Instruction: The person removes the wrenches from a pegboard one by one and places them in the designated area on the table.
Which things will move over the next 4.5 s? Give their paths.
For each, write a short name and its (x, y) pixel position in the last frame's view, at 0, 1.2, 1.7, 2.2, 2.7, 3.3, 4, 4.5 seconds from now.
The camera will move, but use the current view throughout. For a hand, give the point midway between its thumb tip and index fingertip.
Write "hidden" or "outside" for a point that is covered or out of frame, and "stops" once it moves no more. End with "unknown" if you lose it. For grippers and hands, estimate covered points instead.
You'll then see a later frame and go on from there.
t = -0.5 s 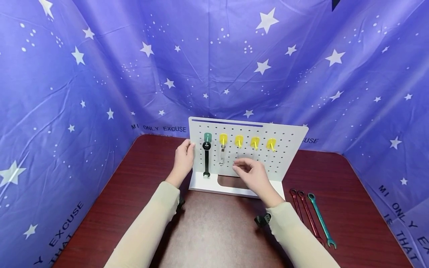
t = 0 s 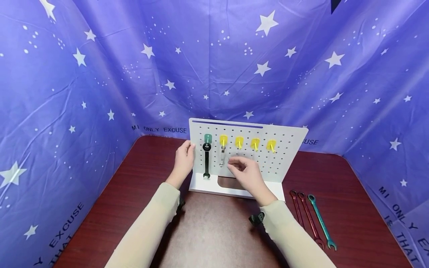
small silver wrench with white label: (223, 156) (222, 157) (221, 162) (221, 165) (222, 165) (222, 165) (224, 166) (228, 170)

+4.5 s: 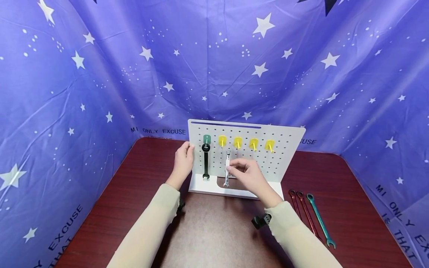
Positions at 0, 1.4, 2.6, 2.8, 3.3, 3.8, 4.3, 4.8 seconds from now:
small silver wrench with white label: (227, 170) (242, 177) (251, 181) (252, 181) (255, 182) (258, 183) (262, 185) (265, 187)
right hand: (230, 168) (246, 175) (254, 179) (255, 180) (259, 180) (262, 181) (265, 183) (269, 186)

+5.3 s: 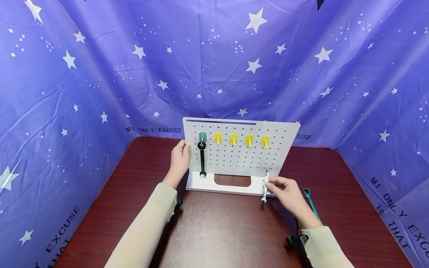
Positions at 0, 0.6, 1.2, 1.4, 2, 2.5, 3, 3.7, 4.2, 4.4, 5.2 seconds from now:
small silver wrench with white label: (266, 186) (272, 186) (277, 188) (279, 189) (284, 191) (290, 192) (296, 193) (308, 195) (315, 198) (317, 200) (321, 205)
right hand: (269, 184) (276, 185) (280, 187) (282, 188) (288, 190) (295, 191) (301, 192) (312, 193) (319, 197) (322, 198) (325, 203)

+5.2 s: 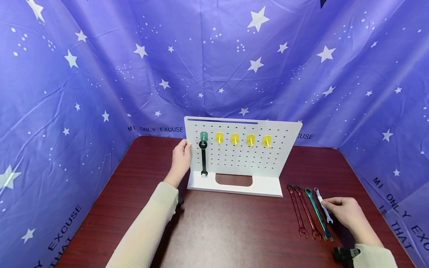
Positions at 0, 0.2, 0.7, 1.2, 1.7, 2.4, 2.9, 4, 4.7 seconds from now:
right hand: (327, 203) (327, 204) (329, 204) (325, 195) (310, 190) (290, 185) (273, 183) (241, 172) (233, 170)

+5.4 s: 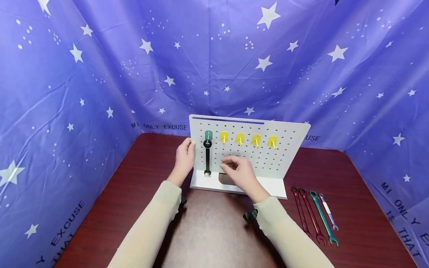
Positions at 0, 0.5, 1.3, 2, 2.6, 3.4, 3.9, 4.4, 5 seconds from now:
black ratchet wrench: (208, 158) (208, 158) (207, 158) (208, 167) (207, 169) (209, 169) (218, 175) (227, 177) (234, 179)
right hand: (224, 163) (217, 159) (210, 155) (210, 159) (210, 161) (212, 162) (221, 167) (229, 170) (236, 172)

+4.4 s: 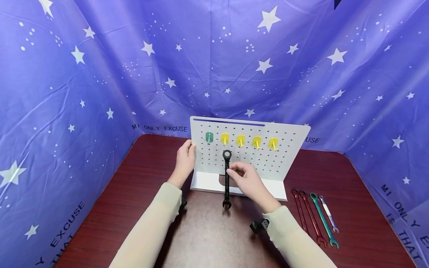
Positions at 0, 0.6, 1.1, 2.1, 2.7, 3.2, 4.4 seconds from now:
black ratchet wrench: (227, 179) (234, 181) (240, 185) (254, 189) (259, 189) (263, 191) (278, 194)
right hand: (230, 172) (237, 173) (245, 177) (258, 181) (263, 180) (267, 183) (283, 185)

